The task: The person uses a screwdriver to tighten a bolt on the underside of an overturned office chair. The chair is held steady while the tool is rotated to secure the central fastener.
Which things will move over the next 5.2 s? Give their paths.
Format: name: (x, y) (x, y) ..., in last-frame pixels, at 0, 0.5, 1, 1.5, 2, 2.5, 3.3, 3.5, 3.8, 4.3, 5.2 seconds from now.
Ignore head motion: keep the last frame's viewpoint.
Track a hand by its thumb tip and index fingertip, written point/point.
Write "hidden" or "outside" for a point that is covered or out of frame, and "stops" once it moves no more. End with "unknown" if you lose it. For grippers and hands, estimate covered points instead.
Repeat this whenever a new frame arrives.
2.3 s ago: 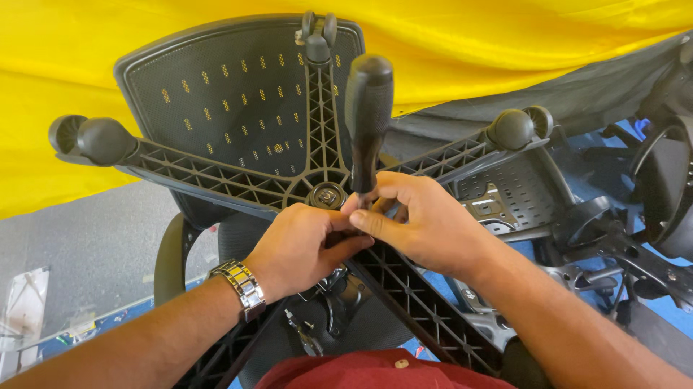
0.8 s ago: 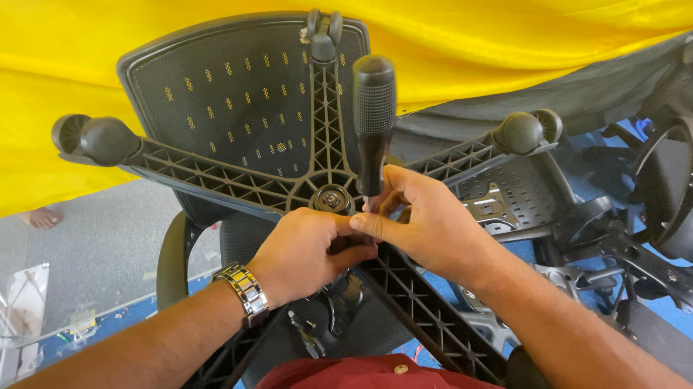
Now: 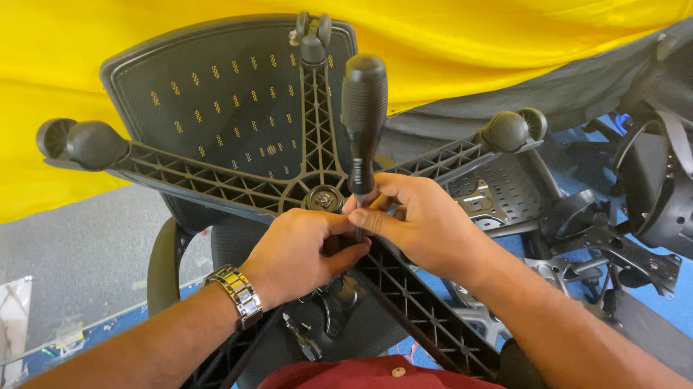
right hand: (354, 218)/(352, 214) (354, 218)/(352, 212) (355, 218)/(359, 224) (351, 221)/(347, 219) (349, 219)/(342, 216) (343, 217)/(337, 213) (350, 222)/(359, 211) (357, 220)/(351, 213) (351, 216)/(357, 211) (351, 219)/(361, 207) (355, 216)/(352, 213)

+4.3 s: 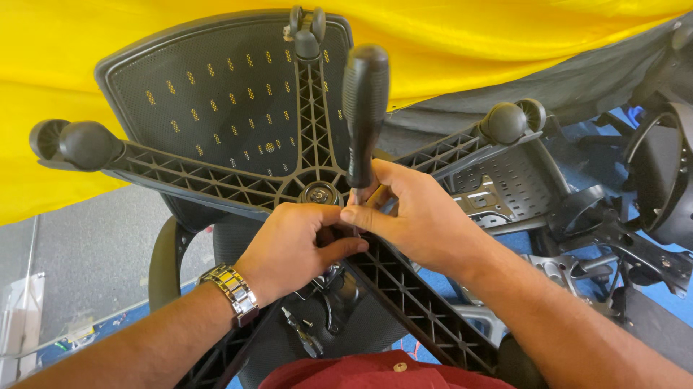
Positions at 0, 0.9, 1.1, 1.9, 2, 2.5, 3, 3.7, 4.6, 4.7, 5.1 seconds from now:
black-handled screwdriver: (362, 140) (348, 137) (360, 141) (372, 143) (359, 138) (352, 139) (379, 144) (373, 141) (377, 143) (362, 139) (374, 145)
left hand: (357, 250)/(353, 237) (364, 247)/(367, 232) (367, 253)/(362, 239) (357, 252)/(355, 238) (359, 250)/(356, 237) (352, 252)/(355, 240) (364, 252)/(364, 236) (356, 251)/(359, 240) (358, 246)/(359, 233) (357, 245)/(363, 227) (358, 249)/(361, 233)
right hand: (346, 214)/(356, 202) (350, 211)/(347, 208) (346, 219)/(356, 206) (352, 220)/(345, 215) (352, 214)/(340, 212) (353, 215)/(344, 206) (353, 221)/(347, 197) (360, 219)/(345, 211) (345, 220)/(353, 209) (351, 217)/(348, 208) (349, 223)/(355, 209)

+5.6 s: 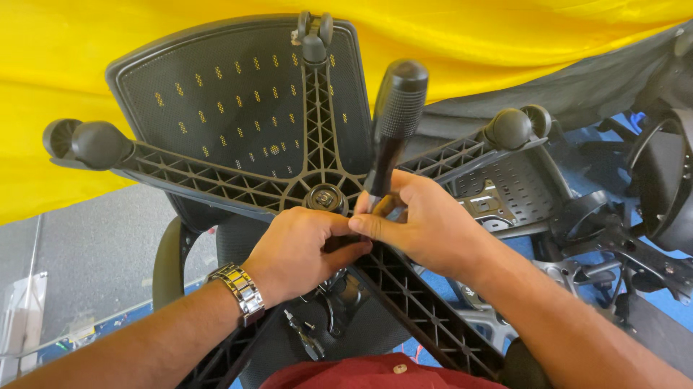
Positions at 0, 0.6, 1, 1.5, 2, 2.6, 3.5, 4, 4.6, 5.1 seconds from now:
black-handled screwdriver: (389, 150) (384, 148) (376, 147) (389, 148) (387, 150) (375, 152) (374, 161) (374, 154) (378, 149) (379, 145)
right hand: (356, 226)/(364, 217) (358, 219)/(354, 215) (359, 219)/(355, 211) (360, 219)/(353, 207) (354, 223)/(361, 214) (357, 227)/(351, 217) (346, 234)/(360, 223) (349, 224)/(360, 217) (348, 222)/(360, 209) (351, 218)/(359, 205)

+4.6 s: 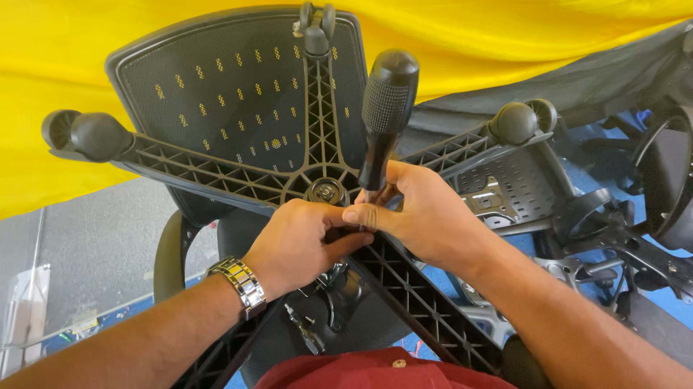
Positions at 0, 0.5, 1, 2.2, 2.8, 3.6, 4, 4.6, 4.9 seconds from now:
black-handled screwdriver: (380, 142) (381, 138) (375, 140) (374, 136) (375, 133) (384, 140) (395, 146) (386, 137) (388, 142)
right hand: (350, 215)/(361, 203) (353, 211)/(360, 199) (352, 215)/(362, 203) (357, 206)/(354, 200) (360, 206)/(363, 199) (355, 213)/(356, 205) (352, 220)/(372, 214) (358, 208)/(353, 198) (352, 213)/(362, 204)

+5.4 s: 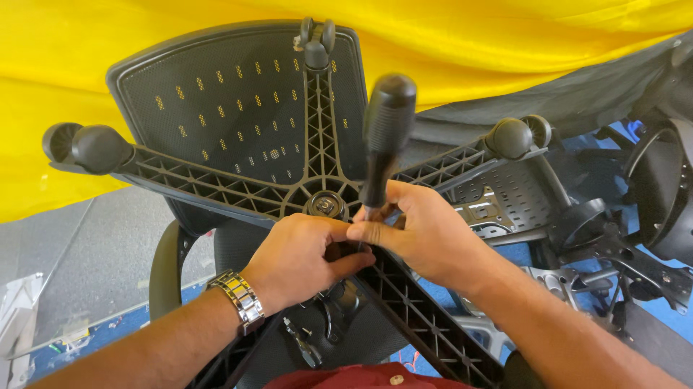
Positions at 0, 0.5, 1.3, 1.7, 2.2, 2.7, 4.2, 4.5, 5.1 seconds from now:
black-handled screwdriver: (380, 161) (383, 159) (375, 150) (392, 154) (391, 153) (387, 149) (390, 152) (396, 156) (392, 158)
left hand: (369, 262)/(362, 250) (366, 258)/(359, 249) (364, 256)/(367, 239) (364, 257)/(368, 243) (366, 256)/(369, 242) (367, 253)/(371, 237) (366, 257)/(372, 241) (370, 259)/(370, 247) (367, 257)/(368, 246)
right hand: (354, 232)/(362, 225) (353, 229)/(361, 225) (360, 221)/(359, 212) (361, 226)/(359, 215) (364, 223)/(365, 215) (364, 223)/(358, 213) (362, 225)/(357, 222) (358, 231)/(374, 221) (359, 235)/(367, 224)

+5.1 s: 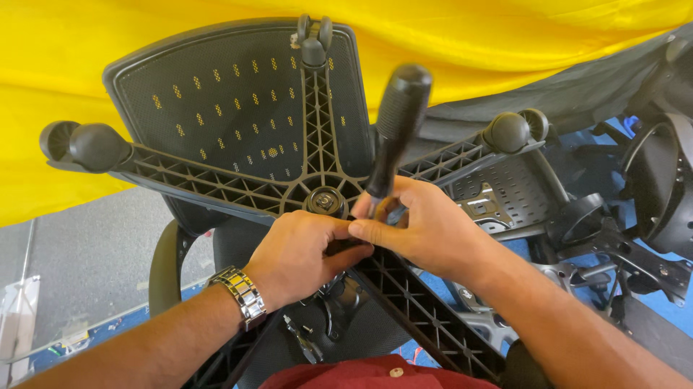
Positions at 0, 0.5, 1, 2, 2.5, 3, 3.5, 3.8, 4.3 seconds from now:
black-handled screwdriver: (390, 153) (378, 145) (382, 144) (378, 151) stops
right hand: (357, 231)/(365, 220) (359, 224)/(364, 212) (363, 221)/(361, 204) (357, 232)/(363, 221) (353, 229)/(355, 216) (352, 230)/(364, 224) (352, 233)/(360, 219) (354, 229)/(358, 225) (358, 226)/(367, 222)

